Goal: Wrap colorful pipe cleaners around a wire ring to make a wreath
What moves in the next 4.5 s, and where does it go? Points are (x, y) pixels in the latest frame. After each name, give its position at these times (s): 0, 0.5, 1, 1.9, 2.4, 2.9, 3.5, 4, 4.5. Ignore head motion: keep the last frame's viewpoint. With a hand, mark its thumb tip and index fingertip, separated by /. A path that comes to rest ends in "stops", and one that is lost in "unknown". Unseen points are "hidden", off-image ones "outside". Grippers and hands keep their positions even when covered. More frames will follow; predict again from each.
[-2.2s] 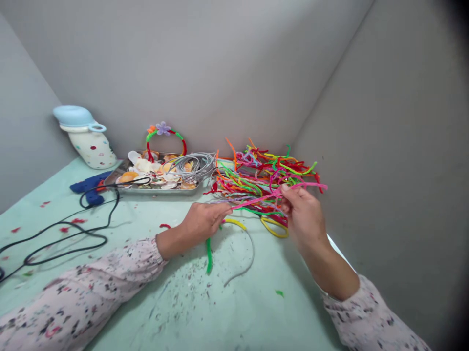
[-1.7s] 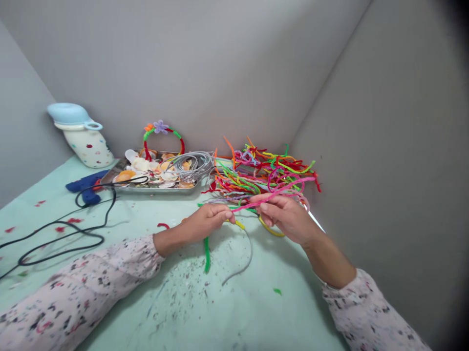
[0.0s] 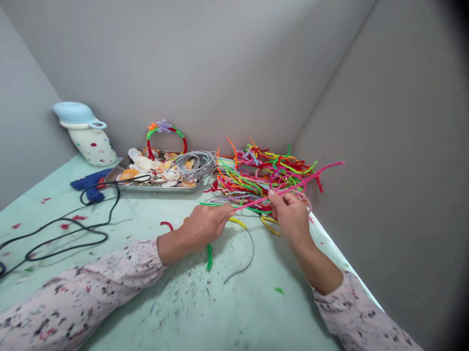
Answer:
long pink pipe cleaner: (289, 190) (293, 197) (288, 197) (277, 193) (264, 218) (217, 237) (219, 238) (217, 243) (220, 236)
left hand: (232, 214)/(229, 222) (238, 213)/(236, 227) (237, 214)/(234, 225) (233, 213)/(231, 224) (241, 225)/(247, 236) (244, 218)/(242, 227) (244, 219)/(247, 233) (244, 224)/(247, 238) (243, 220)/(244, 233)
right hand: (270, 191)/(275, 208) (263, 200)/(257, 192) (263, 195)/(260, 207) (288, 183)/(287, 189) (280, 189)/(282, 196) (249, 206)/(248, 207) (276, 190)/(280, 195) (275, 192)/(277, 193) (284, 187)/(289, 195)

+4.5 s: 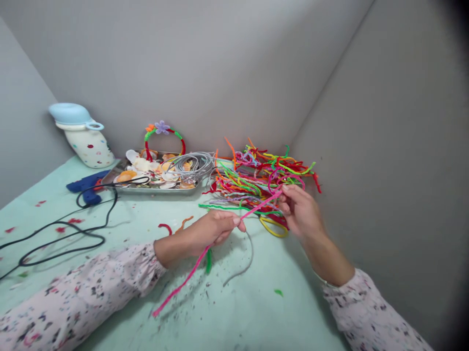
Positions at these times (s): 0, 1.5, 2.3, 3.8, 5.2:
long pink pipe cleaner: (220, 237) (218, 240) (232, 231) (281, 198) (262, 183)
left hand: (242, 220)/(244, 233) (244, 218)/(247, 233) (244, 218)/(249, 235) (243, 220)/(244, 234) (235, 205)/(242, 203)
right hand: (282, 187)/(287, 194) (266, 193)/(264, 198) (264, 192)/(262, 203) (303, 175)/(301, 186) (268, 193)/(263, 190)

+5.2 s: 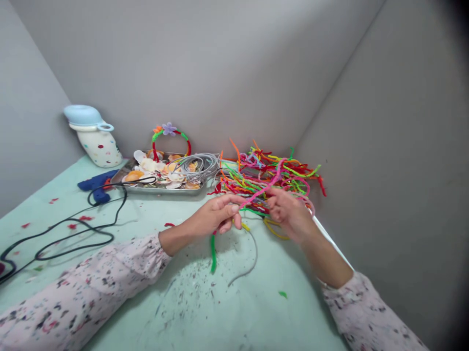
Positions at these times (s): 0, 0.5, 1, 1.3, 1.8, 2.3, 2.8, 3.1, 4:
long pink pipe cleaner: (268, 186) (310, 193) (311, 193) (308, 188) (326, 221) (344, 240) (346, 236) (329, 234) (329, 247)
wire ring partly wrapped in green, pink and yellow: (243, 225) (243, 225) (241, 220) (246, 211) (255, 197) (251, 198) (247, 199) (244, 198) (244, 196)
left hand: (241, 207)/(248, 206) (237, 213)/(235, 211) (227, 217)/(228, 219) (232, 209)/(232, 210) (248, 235)/(254, 229) (244, 231)/(244, 226) (237, 224)/(244, 215) (235, 220)/(240, 217) (235, 215)/(237, 211)
right hand: (274, 196)/(269, 193) (263, 210)/(260, 212) (266, 211)/(265, 212) (257, 216)/(251, 219) (256, 214)/(248, 216) (253, 214)/(243, 217) (260, 210)/(246, 206) (272, 207)/(253, 208) (256, 222)/(252, 220)

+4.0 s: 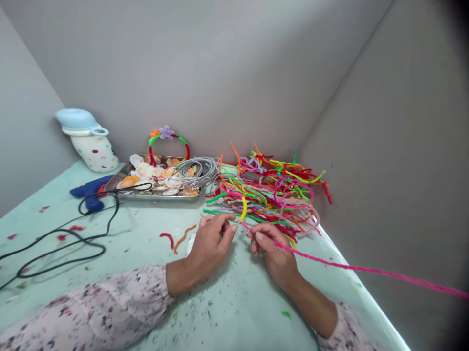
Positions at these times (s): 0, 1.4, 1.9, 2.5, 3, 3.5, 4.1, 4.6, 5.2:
long pink pipe cleaner: (337, 265) (285, 279) (292, 278) (294, 280) (295, 279) (294, 280) (286, 286) (283, 288) (272, 292)
wire ring partly wrapped in green, pink and yellow: (244, 208) (244, 215) (244, 216) (244, 216) (244, 217) (245, 217) (250, 218) stops
left hand: (234, 226)/(237, 221) (236, 230)/(242, 228) (237, 233)/(239, 225) (237, 232)/(241, 231) (237, 234)/(242, 230) (237, 232)/(241, 230) (237, 234)/(244, 232) (237, 235)/(244, 234) (236, 236)/(244, 237)
right hand: (258, 233)/(252, 232) (247, 236)/(248, 239) (250, 236)/(245, 235) (248, 237)/(245, 238) (249, 236)/(245, 237) (247, 237)/(245, 239) (248, 242)/(246, 240) (250, 240)/(246, 235) (250, 238)/(245, 228)

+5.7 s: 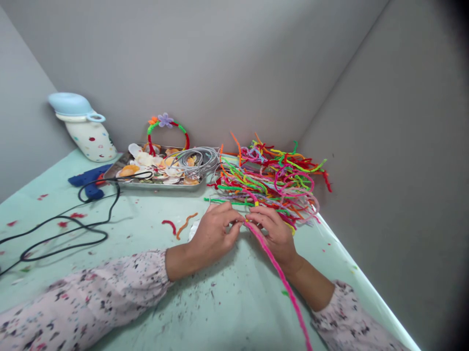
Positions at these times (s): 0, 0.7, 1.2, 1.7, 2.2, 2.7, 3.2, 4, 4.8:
long pink pipe cleaner: (279, 271) (311, 195) (309, 143) (248, 173) (251, 169) (244, 163) (244, 173) (236, 177) (235, 173)
wire ring partly wrapped in green, pink and yellow: (256, 204) (252, 218) (248, 220) (250, 216) (250, 218) (253, 212) (257, 208) stops
right hand: (251, 223)/(245, 217) (245, 225)/(245, 227) (245, 223)/(246, 227) (246, 222)/(246, 228) (247, 221)/(247, 228) (248, 225)/(246, 223) (253, 224)/(245, 220) (252, 226)/(243, 219) (250, 226)/(245, 226)

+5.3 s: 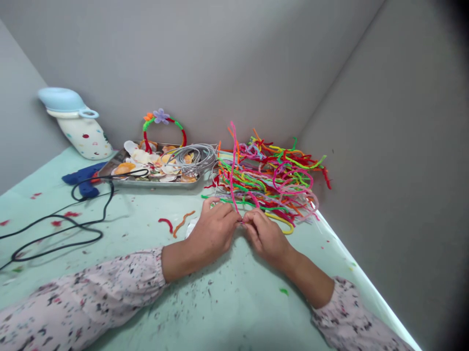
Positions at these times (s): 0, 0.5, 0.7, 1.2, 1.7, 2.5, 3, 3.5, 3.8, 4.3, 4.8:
long pink pipe cleaner: (233, 170) (241, 167) (247, 163) (249, 155) (249, 158) (215, 185) (214, 191) (211, 193) (209, 192) (218, 194) (214, 275)
wire ring partly wrapped in green, pink and yellow: (256, 205) (265, 202) (268, 201) (265, 207) (263, 208) (266, 210) (268, 210) (265, 211) (267, 210) (282, 203) (276, 202)
left hand: (235, 223)/(239, 225) (240, 214)/(231, 192) (240, 216)/(231, 196) (247, 226)/(250, 220) (244, 224)/(246, 223) (243, 220)/(243, 222) (245, 218)/(245, 223) unknown
right hand: (247, 224)/(243, 224) (256, 220)/(253, 222) (258, 221)/(255, 222) (251, 225)/(248, 223) (250, 227)/(246, 218) (253, 227)/(242, 220) (253, 227)/(242, 221) (251, 228)/(239, 220) (253, 225)/(241, 218) (269, 217)/(268, 211) (266, 217)/(261, 212)

